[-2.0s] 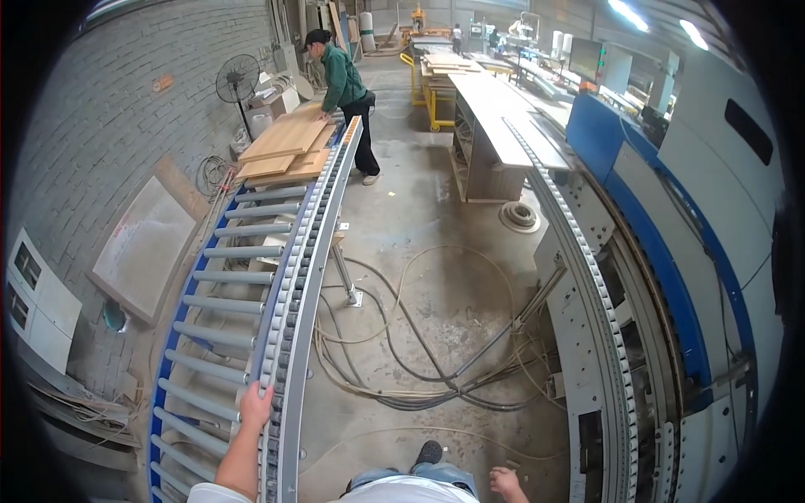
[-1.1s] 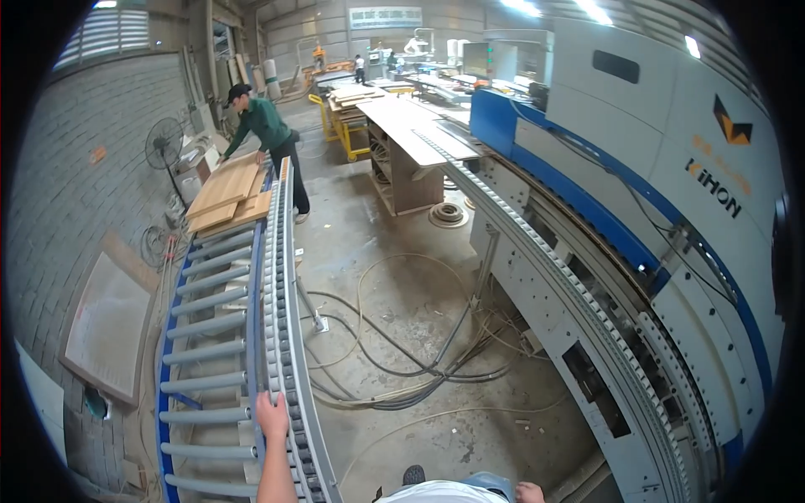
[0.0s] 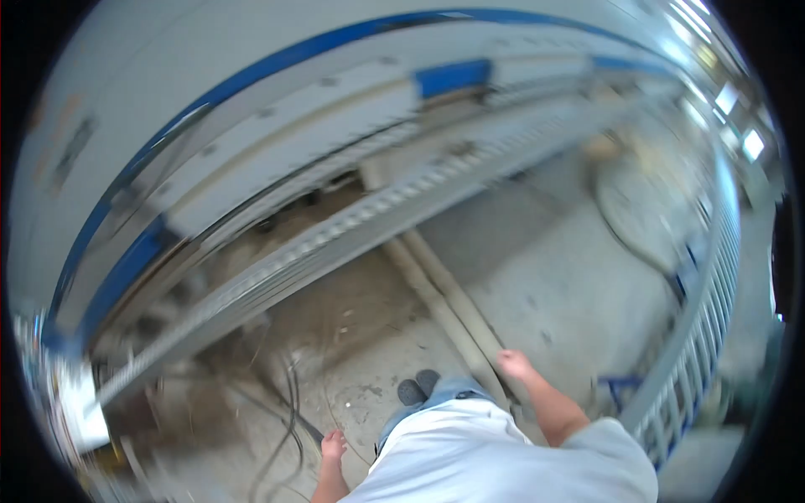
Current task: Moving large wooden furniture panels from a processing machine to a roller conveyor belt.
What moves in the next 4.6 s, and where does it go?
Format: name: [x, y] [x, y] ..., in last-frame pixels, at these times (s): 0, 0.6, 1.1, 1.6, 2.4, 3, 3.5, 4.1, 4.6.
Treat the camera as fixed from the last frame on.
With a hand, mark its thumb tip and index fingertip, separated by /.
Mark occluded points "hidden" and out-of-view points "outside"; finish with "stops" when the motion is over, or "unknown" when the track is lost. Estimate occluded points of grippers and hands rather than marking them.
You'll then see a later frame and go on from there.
left hand: [340, 429]/[342, 428] [376, 368]/[374, 369] [541, 271]/[532, 268] [544, 251]/[541, 250] [640, 169]/[636, 171] [670, 156]/[667, 158] [673, 157]/[671, 159] [677, 145]/[675, 145] [687, 135]/[685, 136]
right hand: [498, 361]/[498, 359] [524, 413]/[525, 411] [590, 339]/[585, 339] [632, 287]/[629, 290] [661, 253]/[658, 255] [685, 228]/[683, 227] [698, 196]/[697, 198] [699, 191]/[698, 193] [705, 171]/[704, 173]

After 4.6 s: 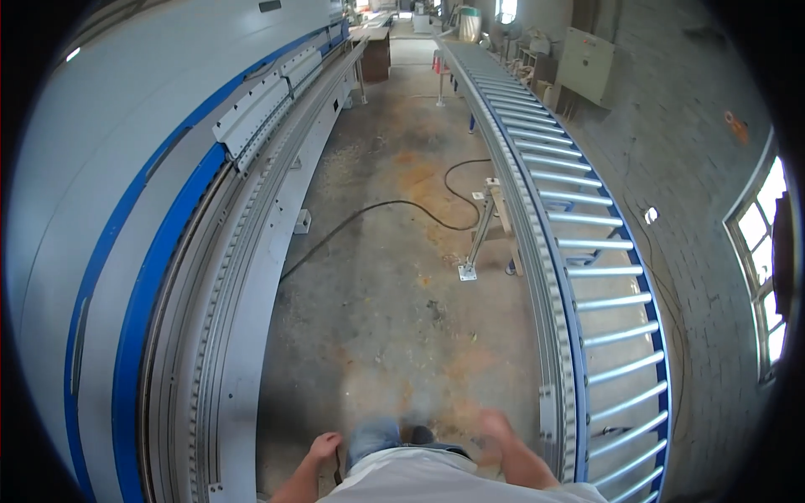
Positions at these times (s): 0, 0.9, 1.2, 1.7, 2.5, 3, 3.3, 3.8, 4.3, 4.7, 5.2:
left hand: [340, 438]/[338, 438] [356, 183]/[354, 188] [352, 185]/[352, 191] [369, 117]/[369, 121] [380, 97]/[379, 98] [387, 63]/[386, 66] [388, 56]/[387, 58] [383, 39]/[380, 39] stops
right hand: [483, 417]/[482, 417] [454, 242]/[455, 245] [450, 129]/[450, 130] [446, 155]/[447, 158] [434, 81]/[434, 83] [430, 82]/[430, 84] [425, 60]/[425, 62] [429, 67]/[428, 69] [424, 55]/[424, 56] [411, 41]/[411, 42] [394, 31]/[393, 31]

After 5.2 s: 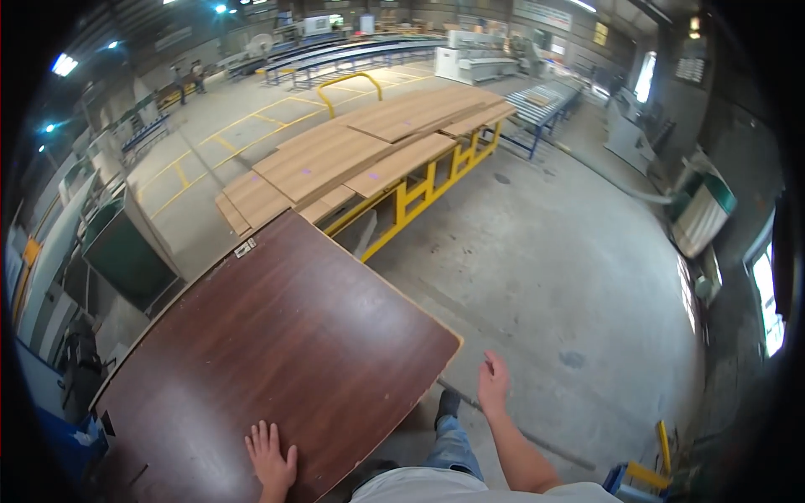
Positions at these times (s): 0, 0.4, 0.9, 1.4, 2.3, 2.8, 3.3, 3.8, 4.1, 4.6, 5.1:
left hand: [294, 451]/[272, 428] [299, 426]/[271, 421] [324, 419]/[296, 420] [299, 437]/[273, 452] [308, 428]/[282, 444] [310, 428]/[285, 443] [308, 430]/[285, 443] [310, 434]/[287, 445] [308, 435]/[284, 445] [308, 440]/[286, 451] [304, 443]/[283, 452]
right hand: [480, 368]/[483, 355] [405, 323]/[399, 300] [386, 300]/[378, 279] [368, 283]/[363, 266] [355, 272]/[350, 257] [356, 272]/[351, 257] [355, 272]/[350, 257] [358, 279]/[353, 261] [357, 277]/[353, 261] [355, 281]/[352, 265] [380, 315]/[372, 295]

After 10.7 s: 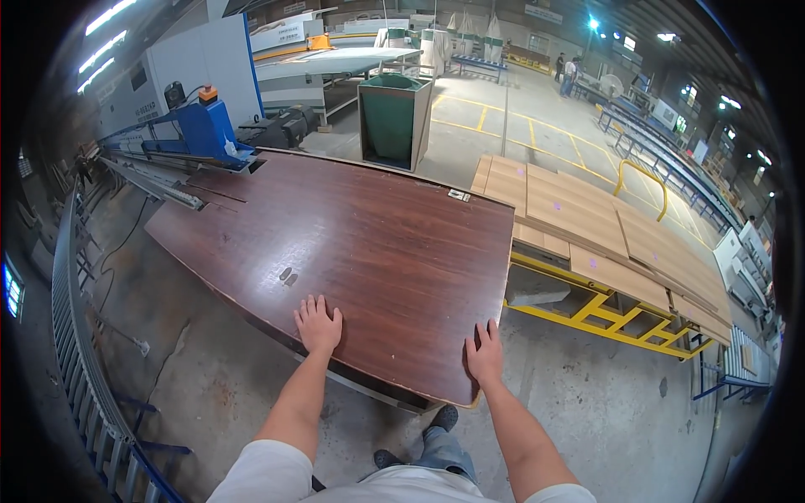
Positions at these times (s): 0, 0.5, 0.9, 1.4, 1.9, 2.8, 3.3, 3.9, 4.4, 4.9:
right hand: [470, 339]/[480, 324] [470, 340]/[480, 324] [469, 341]/[481, 325] [468, 341]/[479, 325] [455, 352]/[473, 322] [544, 367]/[543, 360] [568, 323]/[565, 323] [561, 301]/[557, 304] [542, 306]/[538, 307] [540, 312]/[536, 313]

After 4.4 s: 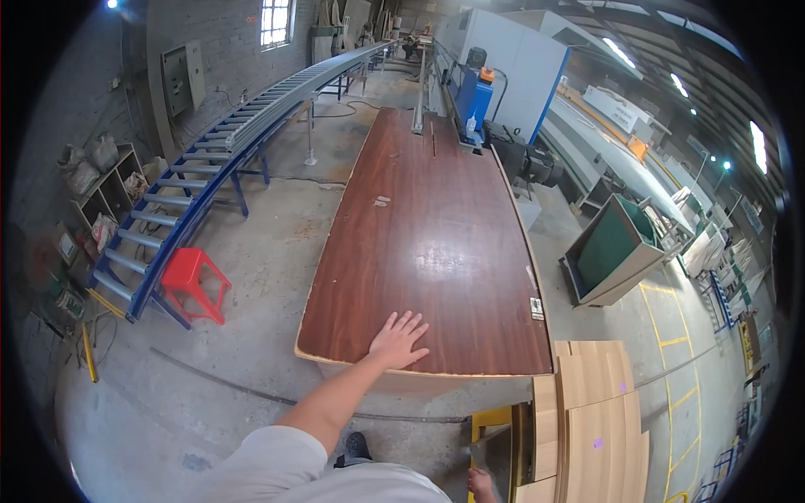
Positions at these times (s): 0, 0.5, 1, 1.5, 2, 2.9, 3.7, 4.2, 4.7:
right hand: [469, 471]/[467, 468] [459, 469]/[459, 467] [463, 462]/[462, 460] [458, 462]/[457, 461] [455, 460]/[456, 459] [452, 461]/[452, 461] [453, 463]/[453, 461] [465, 461]/[465, 461] [555, 470]/[557, 469]

